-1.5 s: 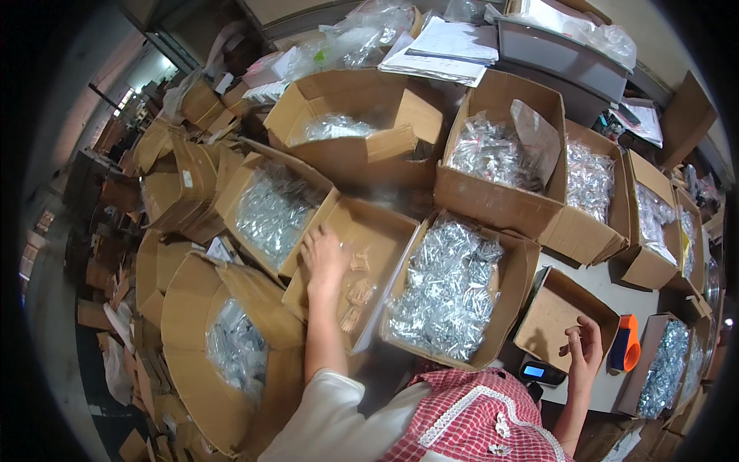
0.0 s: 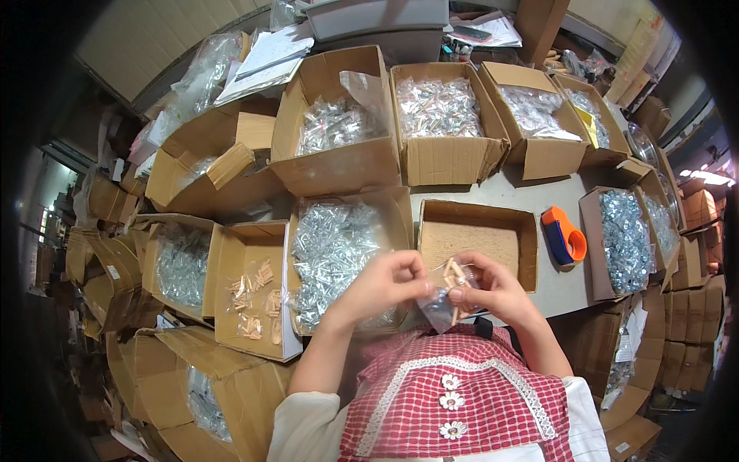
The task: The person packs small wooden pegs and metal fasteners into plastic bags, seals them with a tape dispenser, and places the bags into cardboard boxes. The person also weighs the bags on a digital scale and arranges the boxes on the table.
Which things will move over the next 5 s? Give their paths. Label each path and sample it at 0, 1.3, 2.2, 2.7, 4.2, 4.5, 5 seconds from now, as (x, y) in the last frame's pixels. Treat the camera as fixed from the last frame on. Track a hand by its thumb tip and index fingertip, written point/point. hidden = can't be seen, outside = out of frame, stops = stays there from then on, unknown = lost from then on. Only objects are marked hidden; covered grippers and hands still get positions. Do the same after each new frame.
small clear plastic bag of wooden pegs: (448, 293) (513, 269) (536, 275) (537, 261) (523, 278) stops
left hand: (425, 281)/(423, 282) (405, 250)/(407, 245) (522, 273)/(517, 268) (526, 277)/(527, 262) (517, 290)/(522, 274) (512, 284)/(519, 268) (515, 288)/(517, 281)
right hand: (453, 297)/(447, 264) (522, 274)/(525, 247) (553, 269)/(551, 266) (537, 279)/(531, 255) (535, 278)/(530, 270) (533, 290)/(526, 262) (526, 294)/(523, 261)

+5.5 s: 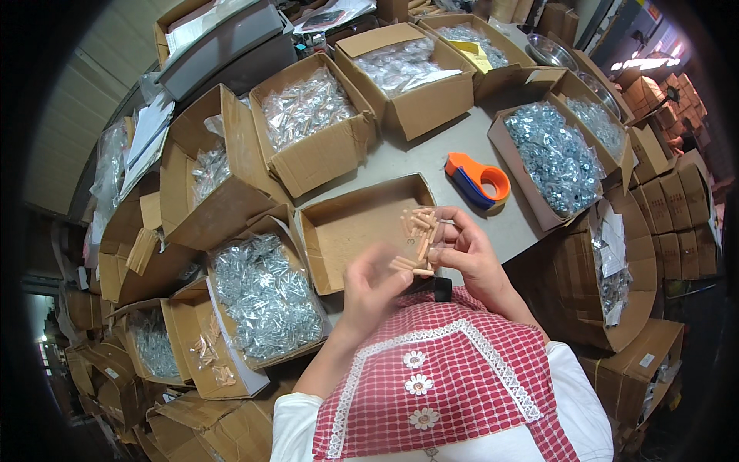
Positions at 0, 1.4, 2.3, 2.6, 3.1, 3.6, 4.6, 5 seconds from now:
small clear plastic bag of wooden pegs: (417, 240) (414, 249) (414, 258) (412, 265) (417, 278) (417, 282) (421, 287) (421, 288)
left hand: (407, 274)/(406, 257) (400, 268)/(399, 256) (412, 266)/(413, 253) (413, 267)/(420, 251) (412, 277)/(419, 268) (409, 276)/(419, 267) (418, 281)/(429, 268) (421, 282)/(433, 269)
right hand: (430, 253)/(427, 214) (421, 261)/(419, 221) (415, 268)/(413, 234) (417, 265)/(413, 239) (428, 270)/(421, 266) (426, 271)/(414, 259) (426, 258)/(420, 258) (427, 264)/(423, 259)

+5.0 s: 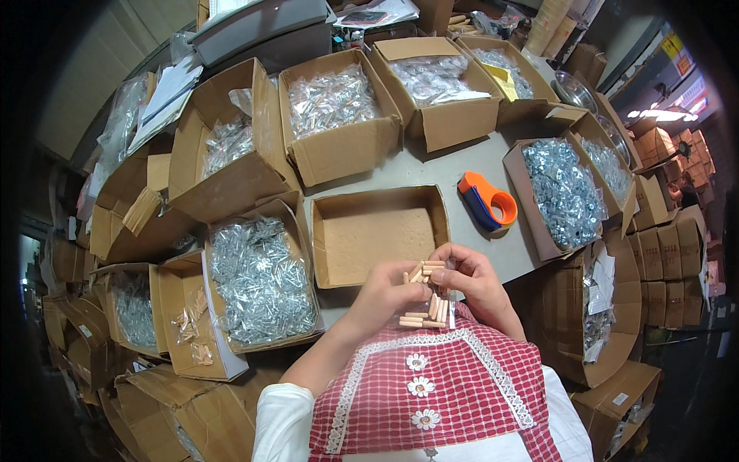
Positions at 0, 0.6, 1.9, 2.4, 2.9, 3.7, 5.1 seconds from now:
small clear plastic bag of wooden pegs: (425, 296) (426, 298) (435, 284) (442, 266) (439, 268) (437, 267) (477, 280)
left hand: (426, 290)/(438, 280) (428, 295)/(439, 285) (422, 268)/(427, 281) (423, 262)/(432, 274) (422, 269)/(434, 271) (421, 275)/(420, 282) (472, 292)/(468, 288)
right hand: (435, 274)/(430, 268) (433, 279)/(431, 274) (444, 257)/(438, 261) (462, 241)/(457, 246) (460, 248)/(455, 247) (457, 243)/(449, 238) (427, 237)/(420, 234)

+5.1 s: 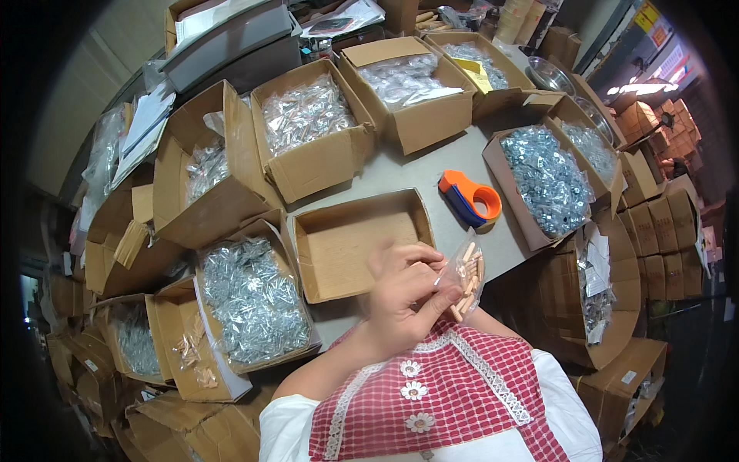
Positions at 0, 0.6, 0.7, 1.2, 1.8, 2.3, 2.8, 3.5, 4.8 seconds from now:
small clear plastic bag of wooden pegs: (463, 281) (429, 303) (422, 303) (417, 302) (421, 318) (419, 287) (420, 286) (423, 299) (422, 309)
left hand: (458, 294)/(453, 291) (434, 312)/(422, 318) (422, 317)/(412, 319) (410, 317)/(403, 316) (411, 316)/(413, 306) (393, 278)/(405, 264) (391, 271)/(398, 261) (395, 296)/(392, 291) (411, 303)/(403, 299)
right hand: (409, 242)/(402, 240) (429, 244)/(436, 243) (449, 248)/(452, 242) (465, 310)/(437, 295) (446, 293)/(437, 280) (439, 275)/(436, 263) (444, 265)/(447, 257) (438, 291)/(444, 283) (432, 299)/(438, 287)

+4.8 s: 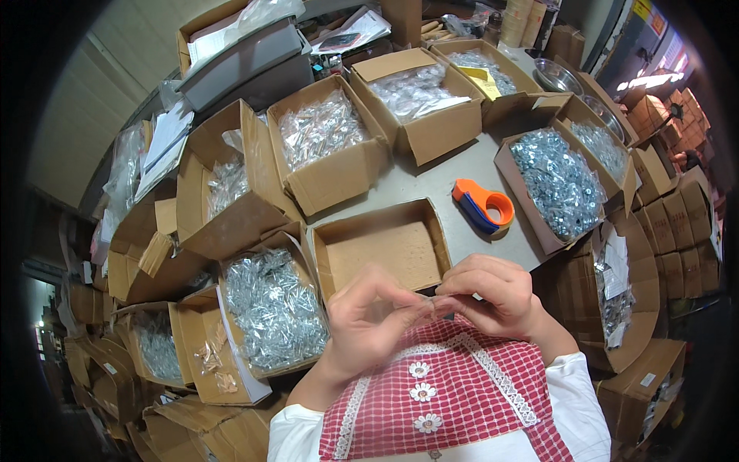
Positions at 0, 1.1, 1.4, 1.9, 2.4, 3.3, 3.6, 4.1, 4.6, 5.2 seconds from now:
small clear plastic bag of wooden pegs: (432, 312) (422, 282) (432, 276) (430, 275) (427, 274) (410, 268) (418, 277) (376, 262) (367, 257) (367, 257)
orange and blue tape dispenser: (483, 207) (483, 207) (483, 207) (483, 207) (483, 207) (483, 207) (483, 207) (477, 203) (485, 203) (490, 272)
left hand: (422, 307)/(413, 302) (405, 274)/(411, 258) (422, 288)/(419, 271) (402, 275)/(408, 265) (406, 275)/(410, 263) (383, 248)/(388, 250) (399, 256)/(401, 256) (368, 239)/(364, 231) (370, 246)/(367, 235) (425, 280)/(411, 276)
right hand: (442, 302)/(447, 291) (448, 276)/(452, 273) (460, 262)/(466, 262) (460, 264)/(461, 261) (446, 258)/(445, 250) (427, 252)/(428, 254) (435, 247)/(431, 254) (477, 214)/(485, 205) (489, 223)/(495, 216) (525, 291)/(518, 277)

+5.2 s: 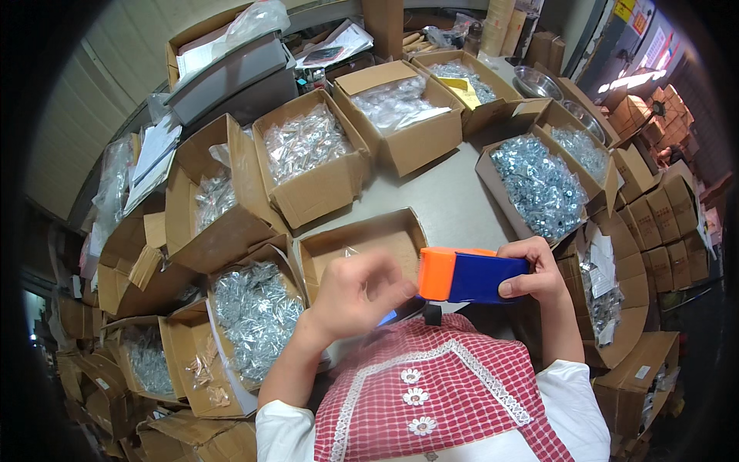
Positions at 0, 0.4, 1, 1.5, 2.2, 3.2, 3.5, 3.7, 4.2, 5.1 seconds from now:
orange and blue tape dispenser: (473, 276) (462, 281) (465, 222) (460, 230) stops
small piece of clear tape: hidden hidden hidden hidden (429, 279) (432, 280) (421, 278) (414, 270) (412, 274) (409, 281)
left hand: (409, 286)/(396, 283) (399, 279)/(389, 280) (414, 277)/(409, 276) (412, 272)/(410, 260) (422, 289)/(423, 281) (409, 271)/(425, 282) (416, 282)/(412, 266) (411, 285)/(408, 273) (397, 275)/(386, 269) (403, 282)/(389, 262)
right hand: (509, 292)/(501, 280) (488, 300)/(495, 282) (475, 235)/(476, 227) (463, 246)/(469, 234) (432, 281)/(430, 268) (441, 288)/(440, 278) (439, 285)/(430, 274) (438, 286)/(421, 274) (434, 282)/(431, 247) (423, 284)/(418, 276)

